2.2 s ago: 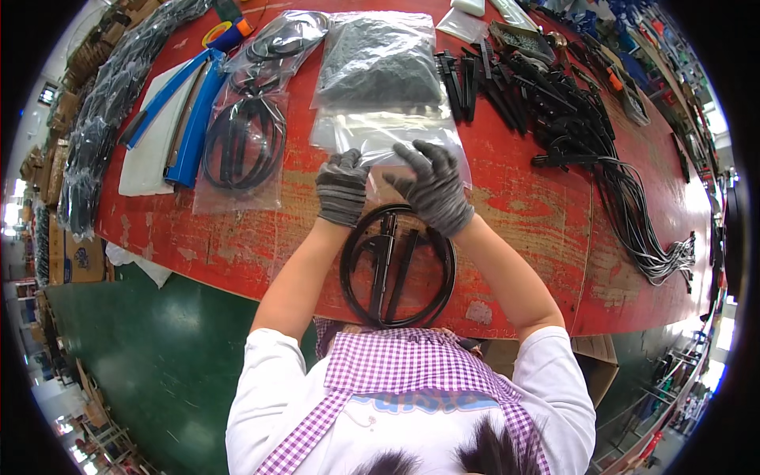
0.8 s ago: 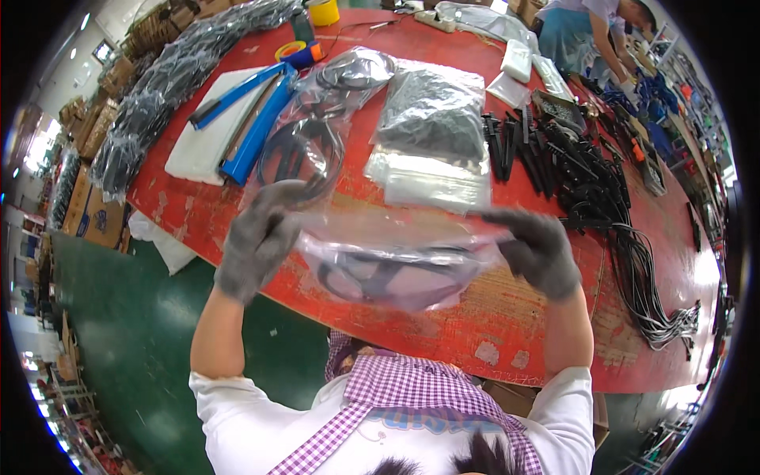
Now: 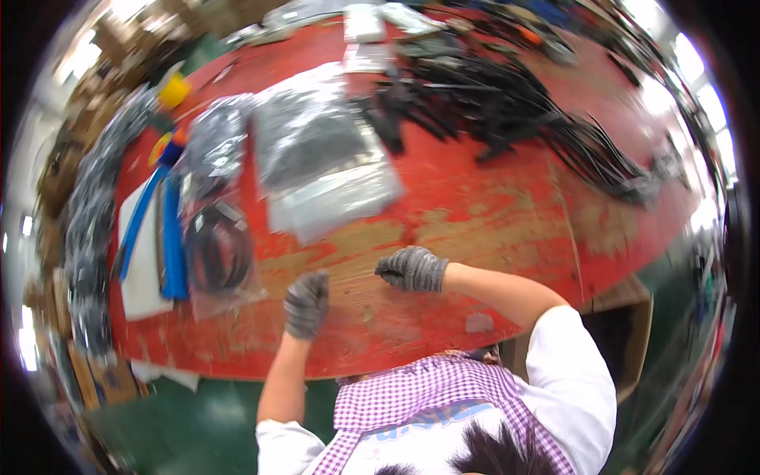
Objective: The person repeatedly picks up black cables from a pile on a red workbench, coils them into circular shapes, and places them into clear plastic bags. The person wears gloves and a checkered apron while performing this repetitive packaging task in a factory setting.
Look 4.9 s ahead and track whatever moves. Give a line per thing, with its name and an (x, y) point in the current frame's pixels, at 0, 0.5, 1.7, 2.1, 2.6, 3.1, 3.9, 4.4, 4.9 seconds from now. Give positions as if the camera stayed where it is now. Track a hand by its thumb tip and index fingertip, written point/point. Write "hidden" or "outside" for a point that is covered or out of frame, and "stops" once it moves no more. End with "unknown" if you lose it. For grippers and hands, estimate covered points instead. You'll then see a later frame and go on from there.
black cable with electrode holder: hidden (529, 142) (369, 232) (352, 315) (349, 313) (424, 245) (388, 290) (394, 301) (389, 304)
left hand: (320, 281)/(322, 276) (383, 301)/(385, 297) (179, 319)/(193, 330) (287, 334)/(286, 328) (304, 254)/(310, 262) (413, 273)/(412, 264) (332, 277)/(293, 259) (370, 288)/(346, 261) (367, 302)/(346, 283)
right hand: (389, 273)/(386, 268) (500, 143)/(497, 135) (482, 259)/(492, 251) (397, 276)/(411, 265) (408, 305)/(414, 294) (462, 223)/(422, 249) (412, 264)/(410, 238) (415, 276)/(407, 253) (392, 154)/(403, 137)

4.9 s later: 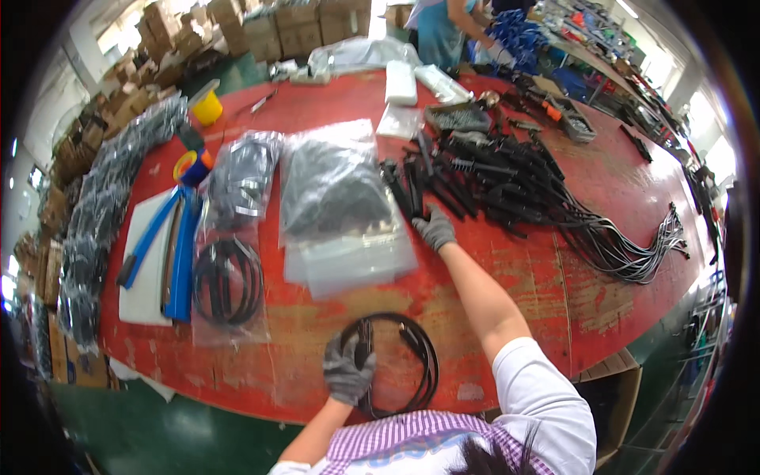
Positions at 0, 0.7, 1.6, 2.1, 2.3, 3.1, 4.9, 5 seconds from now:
black wire brush hammer: (416, 194) (414, 307) (399, 369) stops
left hand: (371, 359)/(354, 339) (369, 359)/(350, 337) (382, 363)/(369, 336) (370, 344)/(363, 330) (374, 322)/(372, 315) (345, 257)/(347, 260) (350, 278)/(352, 273) (342, 277)/(345, 272)
right hand: (415, 221)/(427, 205) (424, 350)/(415, 353) (396, 285)/(399, 282) (367, 273)/(371, 263) (367, 259)/(374, 253) (363, 247)/(369, 249) (375, 242)/(378, 230) (372, 244)/(375, 231)

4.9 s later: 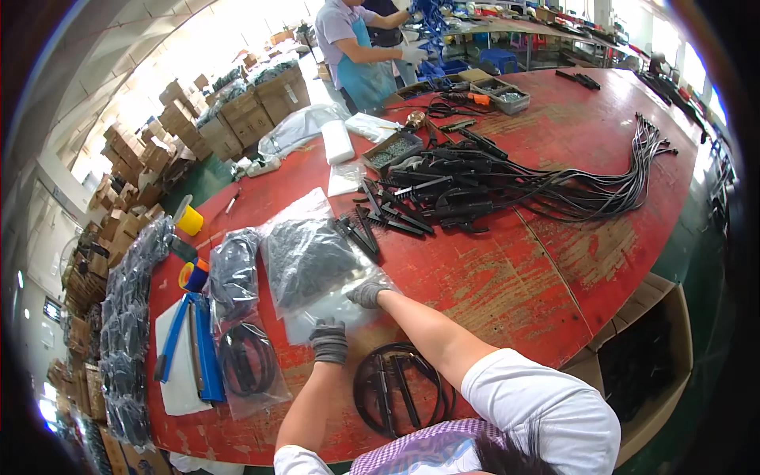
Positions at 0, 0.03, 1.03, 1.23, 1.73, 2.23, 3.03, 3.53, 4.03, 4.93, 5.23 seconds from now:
black cable with electrode holder: (404, 389) (404, 389) (404, 389) (404, 389) (404, 389) (404, 389) (387, 398) (296, 389) (242, 353) stops
black wire brush hammer: (404, 391) (404, 391) (404, 391) (404, 391) (404, 391) (404, 391) (341, 409) (283, 419) hidden hidden hidden
clear plastic bag: (341, 304) (337, 306) (340, 312) (342, 312) (353, 301) (377, 314) (388, 389) (297, 375) (245, 361) stops
black cable with electrode holder: hidden hidden hidden hidden hidden hidden hidden hidden hidden (479, 272) (427, 339)
left hand: (343, 326)/(344, 322) (337, 328)/(339, 323) (326, 329)/(323, 324) (330, 325)/(332, 313) (325, 327)/(328, 318) (357, 358)/(354, 346) (359, 444)/(358, 431) (207, 394)/(206, 386) (270, 423)/(271, 418) (356, 344)/(356, 337) (392, 364)/(400, 355)
right hand: (356, 290)/(357, 278) (352, 292)/(354, 280) (356, 298)/(355, 299) (356, 287)/(358, 282) (366, 302)/(357, 289) (439, 338)/(421, 327) (451, 392)/(432, 390) (291, 341)/(271, 336) (386, 347)/(383, 342) (438, 318)/(433, 308) (389, 392)/(367, 381)

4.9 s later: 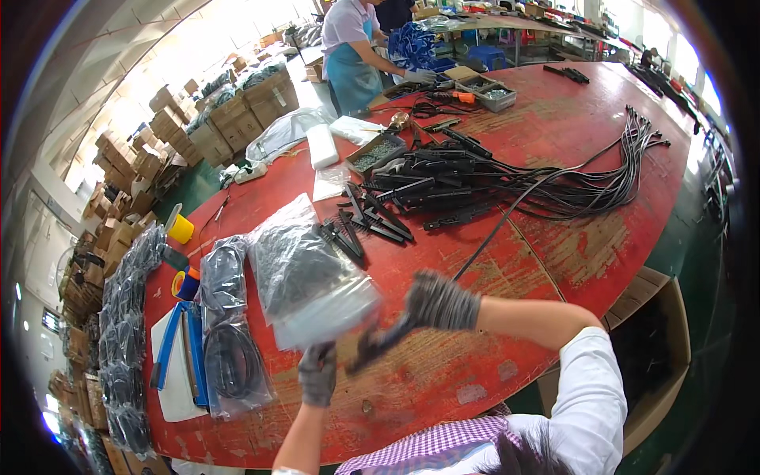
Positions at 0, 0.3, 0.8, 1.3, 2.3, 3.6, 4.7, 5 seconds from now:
black cable with electrode holder: (457, 275) (405, 348) (345, 343) (277, 374) (373, 383) (368, 400) (374, 403) (377, 408)
black wire brush hammer: hidden hidden hidden hidden hidden (346, 235) (371, 405) (381, 407)
left hand: (338, 350)/(337, 343) (373, 369)/(380, 360) (217, 385)/(228, 394) (187, 387)/(198, 407) (424, 423)/(409, 415) (369, 404)/(340, 387) (363, 408)/(339, 391) (364, 409)/(339, 393)
right hand: (417, 322)/(412, 312) (371, 397)/(348, 386) (434, 357)/(440, 348) (454, 288)/(467, 285) (403, 332)/(404, 319) (373, 299)/(382, 282) (386, 430)/(375, 399) (341, 352)/(344, 343)

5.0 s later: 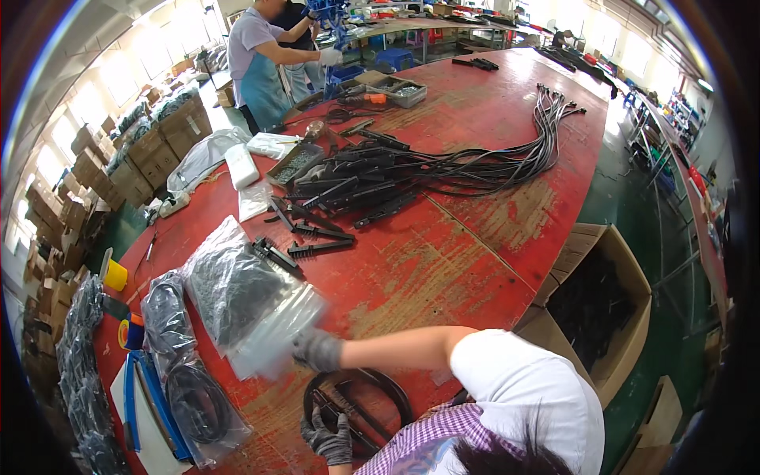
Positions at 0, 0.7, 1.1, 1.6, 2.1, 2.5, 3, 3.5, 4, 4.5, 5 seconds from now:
black cable with electrode holder: (357, 413) (336, 412) (337, 416) (337, 416) (337, 416) (337, 416) (337, 416) (312, 443) (183, 418) (192, 397) (192, 397)
clear plastic bag: (281, 335) (284, 338) (276, 336) (274, 341) (278, 351) (287, 339) (350, 385) (319, 451) (182, 419) (198, 406) (198, 406)
left hand: (344, 419)/(314, 409) (311, 407)/(297, 402) (292, 349)/(299, 350) (276, 357)/(281, 364) (272, 356)/(262, 350) (263, 377)/(256, 358) (329, 442)/(321, 426) outside (138, 455)/(134, 448) (323, 415)/(322, 409) (349, 397)/(347, 394)
right hand: (303, 368)/(304, 359) (283, 337)/(287, 331) (272, 329)/(278, 321) (290, 335)/(294, 326) (277, 336)/(279, 327) (327, 318)/(325, 312) (416, 406)/(395, 404) (382, 411)/(362, 418) (213, 408)/(195, 404) (350, 331)/(344, 327) (390, 213)/(383, 194)

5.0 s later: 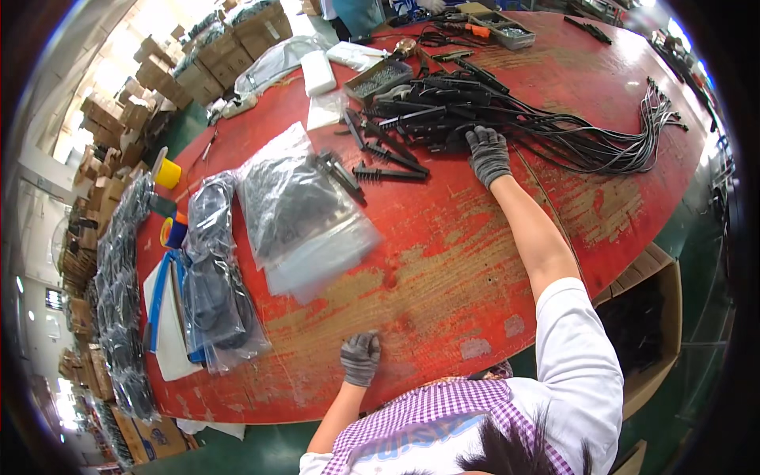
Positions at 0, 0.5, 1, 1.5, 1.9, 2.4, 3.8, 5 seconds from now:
black cable with electrode holder: (505, 140) (514, 147) (535, 181) (483, 314) (410, 307) (377, 391) (366, 320) (366, 347)
left hand: (374, 339)/(374, 335) (374, 337)/(373, 334) (374, 333)/(372, 328) (461, 317)/(466, 321) (330, 345)/(334, 357) (317, 354)/(322, 363) (375, 358)/(362, 348) (365, 352)/(337, 335)
right hand: (471, 156)/(468, 134) (476, 162)/(484, 136) (482, 207)/(493, 192) (392, 391)/(395, 372) (448, 294)/(449, 277) (412, 384)/(423, 366) (388, 255)/(370, 270) (398, 224)/(396, 204)

